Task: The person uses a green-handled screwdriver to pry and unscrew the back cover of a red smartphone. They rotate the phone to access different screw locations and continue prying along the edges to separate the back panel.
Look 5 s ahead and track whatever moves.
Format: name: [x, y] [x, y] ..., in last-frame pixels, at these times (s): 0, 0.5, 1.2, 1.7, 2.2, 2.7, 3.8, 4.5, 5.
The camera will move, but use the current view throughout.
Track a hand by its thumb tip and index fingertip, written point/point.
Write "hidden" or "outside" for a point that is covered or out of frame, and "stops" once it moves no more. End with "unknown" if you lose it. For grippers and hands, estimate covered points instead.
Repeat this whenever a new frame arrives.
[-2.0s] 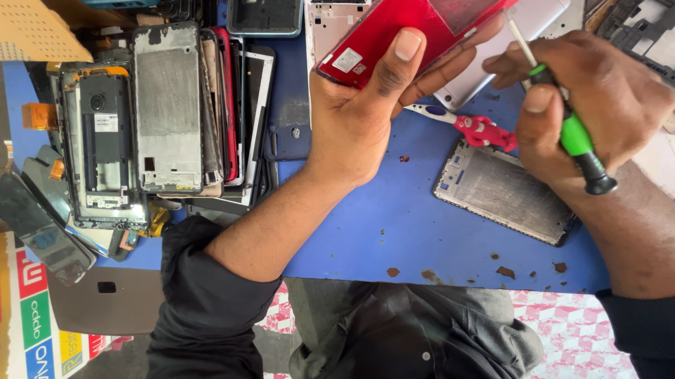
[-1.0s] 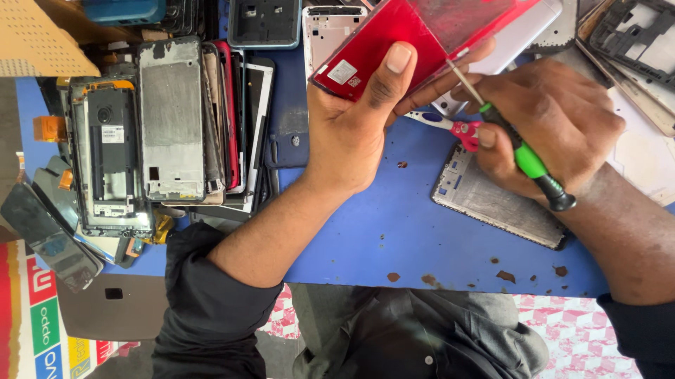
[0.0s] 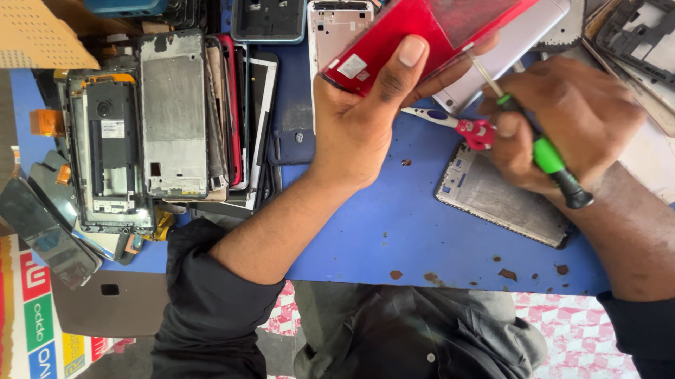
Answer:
red smartphone back cover: [430, 26] [439, 35] [429, 27] [431, 29] [437, 33] [437, 35] [437, 34] [437, 42] [439, 41]
green-handled screwdriver: [533, 136] [555, 125] [520, 148] [549, 130] [558, 135] [551, 137] [548, 134] [550, 133] [571, 125]
left hand: [415, 51]/[437, 27] [414, 58]/[418, 73] [417, 54]/[436, 39] [414, 59]/[429, 33] [423, 60]/[444, 48] [422, 63]/[445, 47] [419, 60]/[445, 45] [422, 62]/[438, 54] [423, 63]/[446, 54]
right hand: [505, 106]/[511, 91] [528, 95]/[526, 72] [477, 100]/[501, 81] [510, 79]/[507, 63] [518, 86]/[512, 65] [518, 86]/[507, 65] [515, 74]/[498, 61] [521, 88]/[500, 63] [534, 76]/[516, 56]

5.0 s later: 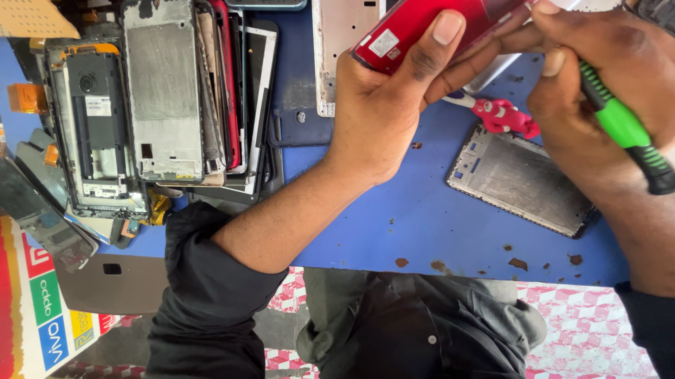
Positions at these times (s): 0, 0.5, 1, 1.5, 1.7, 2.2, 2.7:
red smartphone back cover: [462, 5] [462, 9] outside outside outside outside outside
green-handled screwdriver: [605, 105] [585, 117] [592, 101] [556, 117] [590, 107] [598, 107] [600, 114]
left hand: [443, 31]/[467, 22] [443, 36]/[460, 31] [436, 25]/[456, 24] [437, 22]/[458, 16] [437, 24]/[462, 10] [433, 20]/[455, 2] [442, 30]/[463, 22]
right hand: [567, 48]/[548, 24] [534, 70]/[545, 29] [545, 61]/[561, 30] [522, 71]/[532, 54] [530, 59]/[537, 45] [544, 57]/[554, 45] [551, 57]/[568, 52]

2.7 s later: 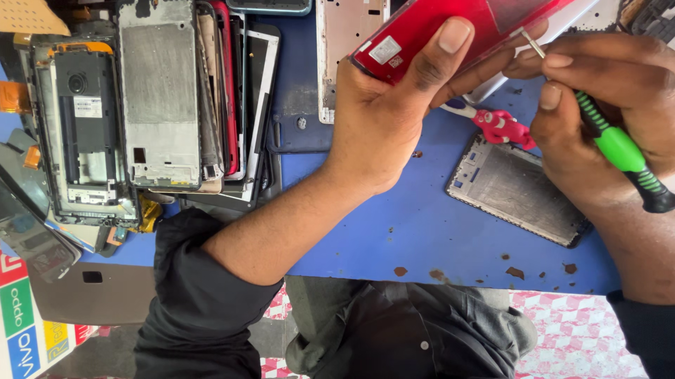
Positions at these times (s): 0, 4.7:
red smartphone back cover: [469, 11] outside
left hand: [451, 42]/[469, 34] [462, 6]/[471, 16]

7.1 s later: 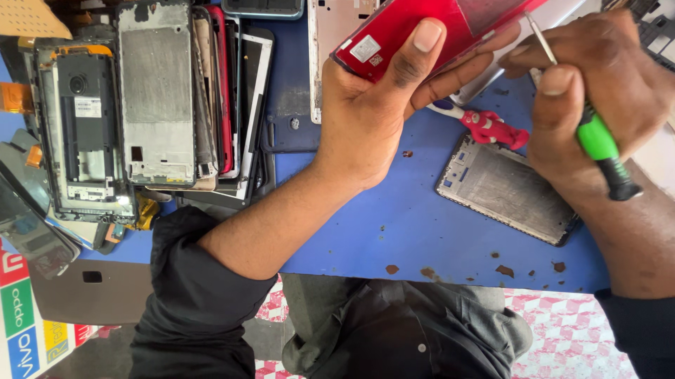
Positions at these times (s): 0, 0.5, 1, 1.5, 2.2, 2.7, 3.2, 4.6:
green-handled screwdriver: [584, 116] [546, 131] [539, 131] [529, 137] [538, 130] [538, 131] [545, 125] [533, 132]
right hand: [524, 86]/[512, 80] [512, 93]/[503, 85] [502, 99]/[493, 99] [488, 103]/[489, 98] [503, 95]/[495, 94] [499, 94]/[494, 99] [505, 84]/[492, 94] [505, 85]/[495, 96]

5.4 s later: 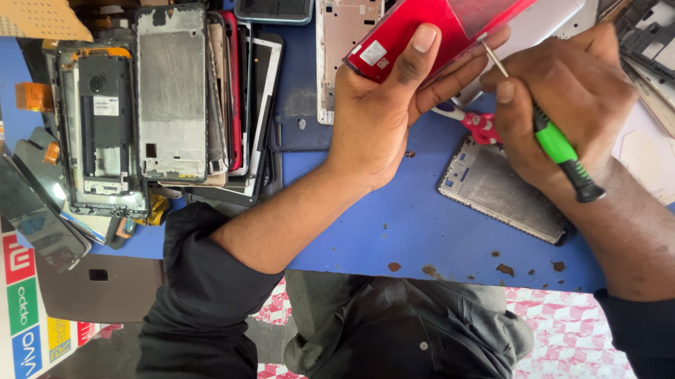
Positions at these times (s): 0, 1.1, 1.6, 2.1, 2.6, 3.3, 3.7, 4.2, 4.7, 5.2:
green-handled screwdriver: [542, 125] [541, 130] [528, 132] [558, 120] [550, 127] [538, 136] [555, 131] [546, 142] [542, 139] [524, 138]
left hand: [423, 39]/[449, 19] [426, 39]/[451, 22] [425, 39]/[451, 23] [425, 37]/[447, 21] [425, 39]/[447, 19] [427, 38]/[450, 15] [427, 42]/[449, 24] [427, 44]/[445, 36] [428, 43]/[449, 27] [425, 41]/[447, 25]
right hand: [499, 82]/[492, 92] [507, 85]/[496, 94] [500, 82]/[498, 99] [520, 77]/[504, 91] [513, 86]/[507, 95] [516, 74]/[509, 89] [512, 97]/[507, 107] [502, 96]/[494, 111] [497, 93]/[495, 102] [497, 90]/[491, 102]

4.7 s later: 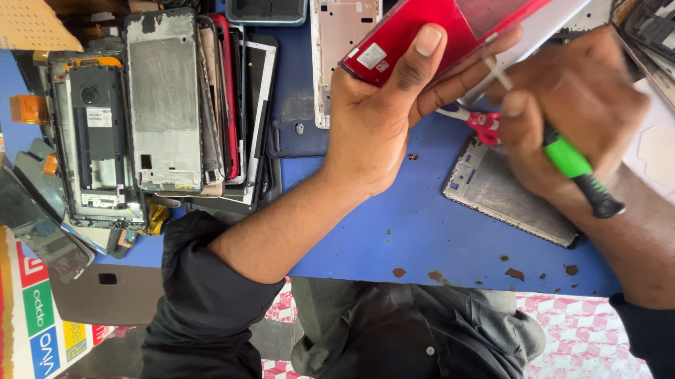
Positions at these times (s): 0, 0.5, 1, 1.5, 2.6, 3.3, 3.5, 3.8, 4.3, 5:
red smartphone back cover: [454, 15] [450, 13] [454, 18] [453, 9] [451, 12] [448, 15] [449, 13] [449, 12] [446, 12] [440, 14]
green-handled screwdriver: [554, 139] [534, 139] [552, 138] [536, 138] [524, 140] [510, 145] [516, 140] [509, 150] [509, 149] [544, 122]
right hand: [504, 92]/[502, 100] [504, 88]/[498, 100] [512, 88]/[504, 94] [507, 88]/[504, 103] [489, 93]/[505, 100] [483, 94]/[499, 107] [487, 98]/[500, 114] [481, 102]/[492, 113] [480, 103]/[490, 114] [507, 76]/[513, 87]

